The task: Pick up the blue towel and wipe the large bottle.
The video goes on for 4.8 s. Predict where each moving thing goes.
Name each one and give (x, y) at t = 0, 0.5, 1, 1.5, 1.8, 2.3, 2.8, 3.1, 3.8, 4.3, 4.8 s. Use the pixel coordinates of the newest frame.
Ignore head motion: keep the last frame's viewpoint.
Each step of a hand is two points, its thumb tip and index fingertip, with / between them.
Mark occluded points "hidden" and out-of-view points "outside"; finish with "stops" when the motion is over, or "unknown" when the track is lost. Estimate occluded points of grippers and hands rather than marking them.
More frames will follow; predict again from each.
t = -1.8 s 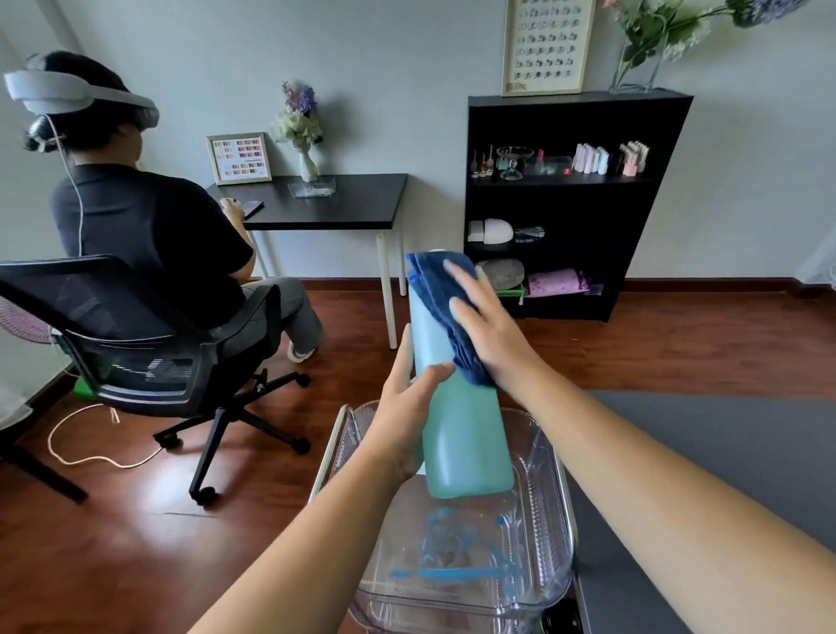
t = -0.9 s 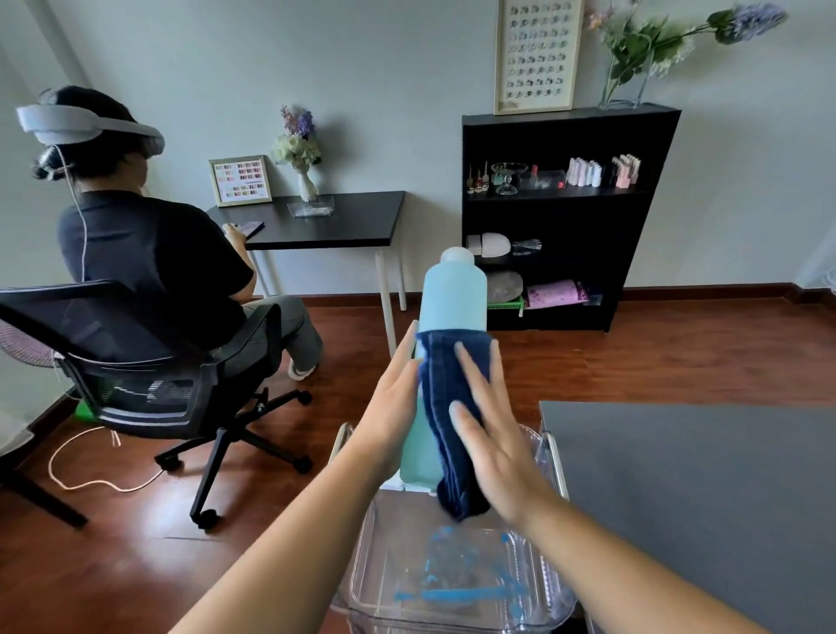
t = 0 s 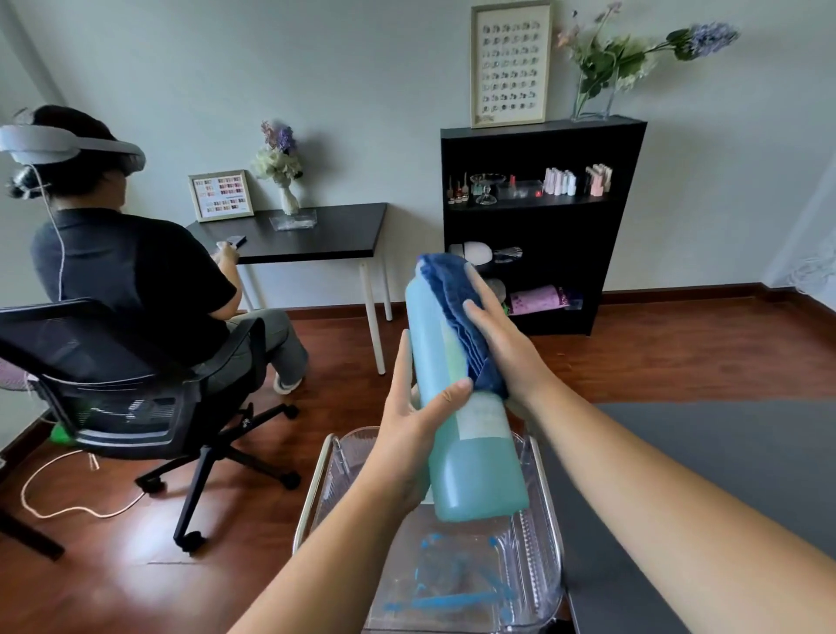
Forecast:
large light-blue plastic bottle: (457, 399) (446, 379) (428, 346) (429, 345) (450, 355) (434, 334) (453, 367) (460, 364) (446, 347) (483, 374) (468, 377)
dark blue towel: (464, 320) (447, 346) (450, 380) (473, 385) (470, 298) (470, 365) (475, 342) (495, 315) (504, 382) (514, 280) (490, 301)
left hand: (478, 389)/(435, 322) (444, 337)/(452, 322) (439, 311)/(438, 290) (437, 327)/(437, 293) (451, 328)/(461, 310) (429, 307)/(445, 287) (444, 331)/(459, 309) (452, 333)/(460, 301) (420, 297)/(429, 280) (472, 330)/(475, 295) (461, 317)/(478, 301)
right hand: (460, 304)/(457, 267) (436, 350)/(442, 288) (438, 384)/(449, 308) (456, 375)/(468, 308) (455, 295)/(480, 234) (453, 352)/(465, 274) (449, 347)/(466, 269) (474, 298)/(481, 239) (470, 352)/(475, 275) (499, 264)/(500, 203) (476, 301)/(485, 223)

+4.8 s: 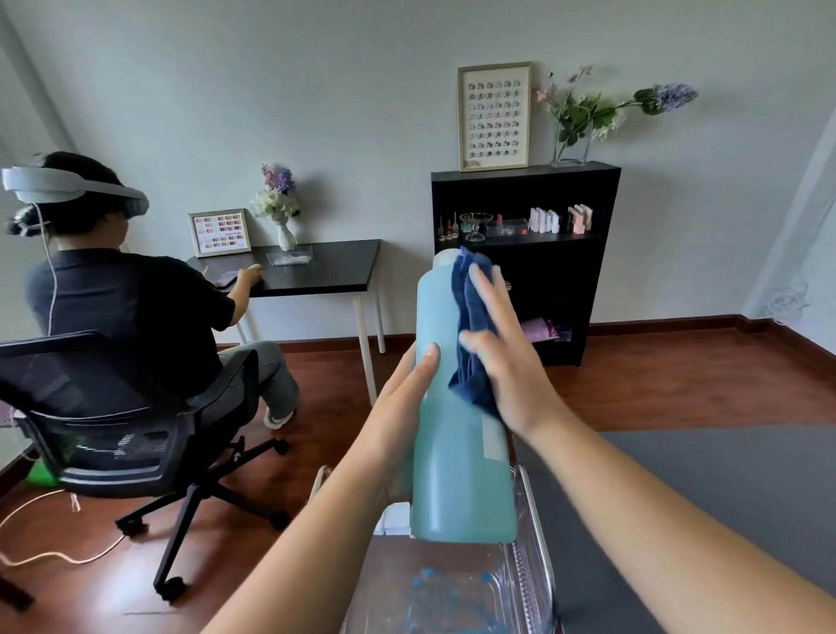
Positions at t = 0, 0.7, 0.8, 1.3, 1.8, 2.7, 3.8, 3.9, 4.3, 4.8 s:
large light-blue plastic bottle: (455, 403) (444, 367) (446, 370) (426, 389) (466, 440) (419, 427) (456, 392) (485, 405) (475, 413) (436, 413)
dark blue towel: (473, 333) (514, 451) (528, 446) (472, 376) (435, 383) (438, 388) (462, 474) (452, 477) (490, 347) (452, 387)
left hand: (447, 348)/(463, 333) (486, 402)/(487, 332) (495, 485)/(490, 339) (450, 403)/(430, 335) (480, 459)/(458, 404) (457, 432)/(426, 377) (479, 437)/(452, 346) (496, 446)/(476, 346) (471, 364)/(464, 332) (446, 380)/(437, 335)
right hand: (461, 333)/(467, 265) (486, 373)/(462, 332) (490, 366)/(458, 334) (452, 338)/(418, 323) (423, 349)/(399, 323) (408, 353)/(409, 311) (477, 380)/(440, 394) (475, 383)/(443, 383) (498, 333)/(458, 330) (437, 376)/(424, 331)

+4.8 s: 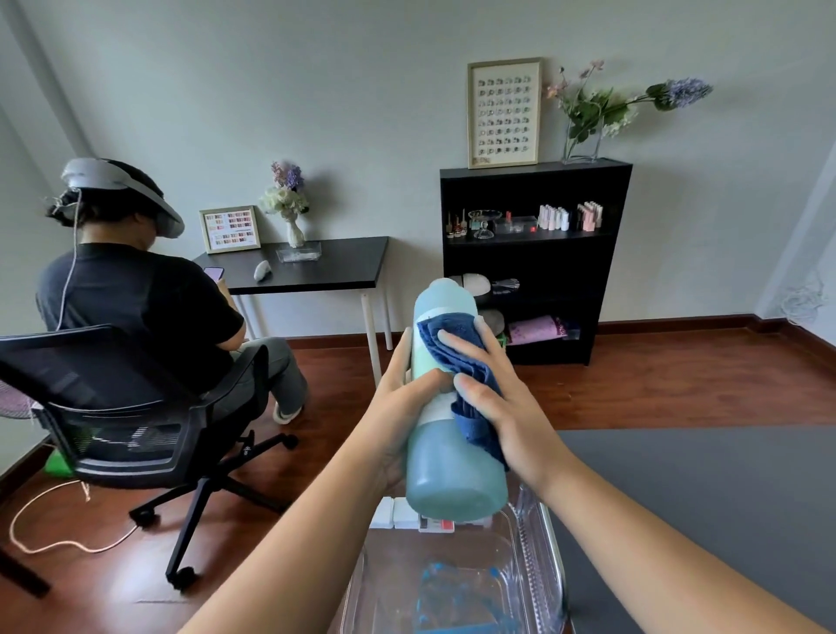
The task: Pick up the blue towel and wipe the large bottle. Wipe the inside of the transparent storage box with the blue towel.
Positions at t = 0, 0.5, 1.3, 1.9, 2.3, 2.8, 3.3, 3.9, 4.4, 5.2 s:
large light-blue plastic bottle: (451, 405) (439, 378) (399, 407) (378, 494) (370, 503) stops
dark blue towel: (468, 379) (465, 374) (484, 490) (470, 537) (458, 549) (445, 561) (453, 589) (437, 609) (442, 606) (503, 599)
left hand: (460, 374)/(451, 329) (451, 370)/(438, 322) (431, 425)/(392, 393) (402, 521)/(366, 479) (390, 539)/(352, 487) (334, 556)/(321, 490) (321, 523)/(332, 468) stops
right hand: (452, 369)/(440, 324) (447, 361)/(457, 301) (485, 447)/(471, 459) (467, 507)/(461, 523) (454, 520)/(453, 543) (430, 552)/(428, 546) (433, 607)/(423, 578) (458, 632)/(415, 611) (445, 616)/(425, 594) (502, 590)/(491, 581)

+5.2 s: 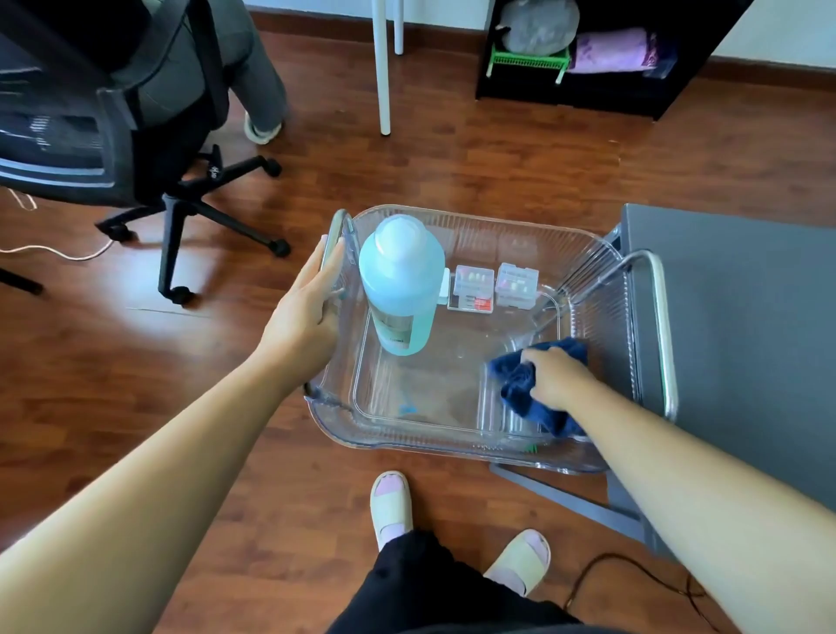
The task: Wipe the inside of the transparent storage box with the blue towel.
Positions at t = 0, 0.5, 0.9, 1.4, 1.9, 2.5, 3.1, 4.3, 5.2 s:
dark blue towel: (536, 386) (509, 406) (463, 404) (373, 401) (451, 418) (510, 420) (531, 390) (531, 424) (468, 385)
left hand: (324, 295)/(343, 228) (321, 295)/(339, 229) (320, 296)/(338, 230) (317, 300)/(340, 231) (313, 308)/(341, 234) (319, 307)/(338, 226) (326, 303)/(343, 222) (323, 306)/(325, 228) (323, 303)/(327, 227)
right hand: (538, 379)/(524, 366) (512, 399)/(495, 406) (459, 417)/(446, 405) (376, 415)/(357, 406) (443, 426)/(437, 432) (516, 422)/(509, 440) (545, 385)/(536, 395) (532, 427)/(521, 418) (471, 394)/(449, 378)

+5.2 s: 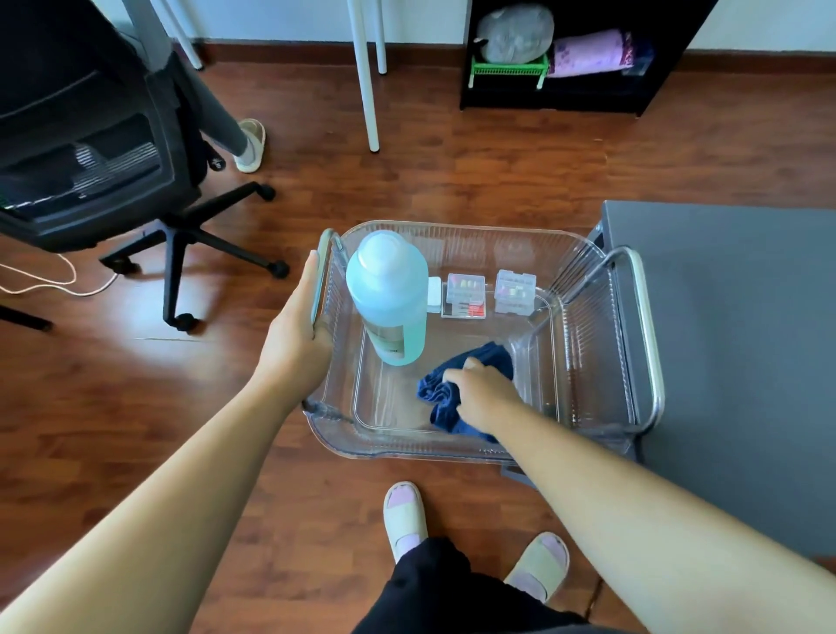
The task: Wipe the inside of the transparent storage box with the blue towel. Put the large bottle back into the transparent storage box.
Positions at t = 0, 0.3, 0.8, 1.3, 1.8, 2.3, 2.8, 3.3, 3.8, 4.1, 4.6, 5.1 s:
large light-blue plastic bottle: (389, 297) (389, 297) (389, 297) (389, 297) (389, 297) (389, 297) (389, 297) (389, 297) (393, 306) (394, 299) (462, 315) (573, 305)
dark blue towel: (464, 388) (465, 410) (469, 409) (575, 384) outside (811, 464) (766, 441) (772, 431) stops
left hand: (315, 319)/(313, 247) (327, 323)/(307, 260) (338, 367)/(297, 295) (551, 370)/(579, 264) outside (728, 378)/(744, 351) (752, 475)/(732, 368) (684, 350)/(675, 261) (399, 307)/(337, 198) (383, 316)/(378, 229) (473, 332)/(477, 264) (583, 323)/(609, 244)
right hand: (468, 398)/(446, 383) (453, 372)/(449, 360) (489, 391)/(490, 389) (587, 362)/(633, 345) outside (829, 392)/(819, 368) (763, 439)/(781, 381) (712, 321)/(701, 278) (437, 322)/(442, 234) (389, 333)/(398, 232) (468, 338)/(477, 255) (588, 324)/(603, 248)

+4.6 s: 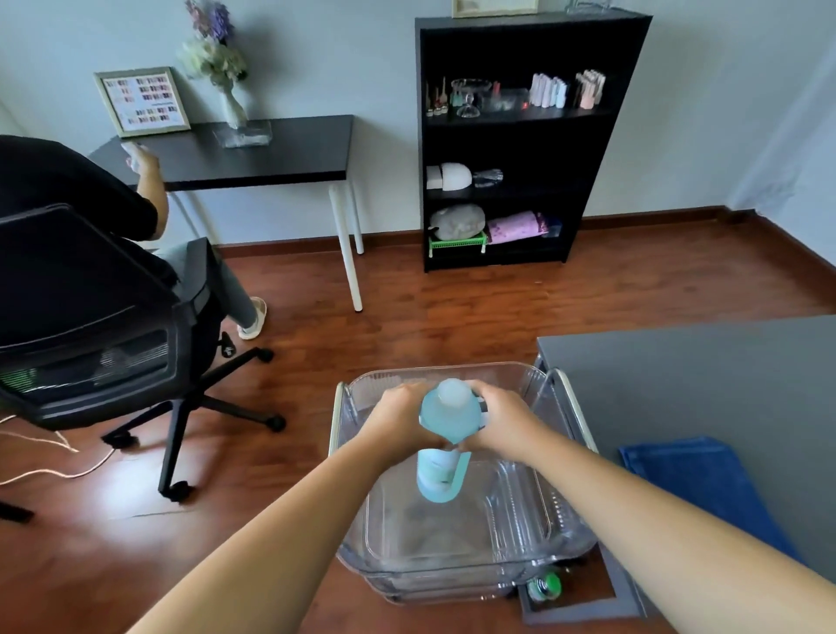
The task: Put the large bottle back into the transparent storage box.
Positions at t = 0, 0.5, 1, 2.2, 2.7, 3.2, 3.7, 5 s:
large light-blue plastic bottle: (447, 437) (528, 417) (528, 396) (529, 390) (528, 391) (528, 389) (523, 379) (518, 381)
left hand: (455, 445)/(450, 395) (531, 428)/(535, 370) (534, 408)/(534, 357) (474, 421)/(473, 392) (460, 415)/(466, 403) (468, 423)/(460, 399) (468, 421)/(464, 397) (501, 382)/(494, 338)
right hand: (453, 451)/(449, 388) (535, 428)/(533, 373) (534, 411)/(539, 362) (523, 405)/(536, 349) (522, 405)/(536, 349) (520, 400)/(539, 348) (517, 390)/(536, 343) (523, 384)/(539, 316)

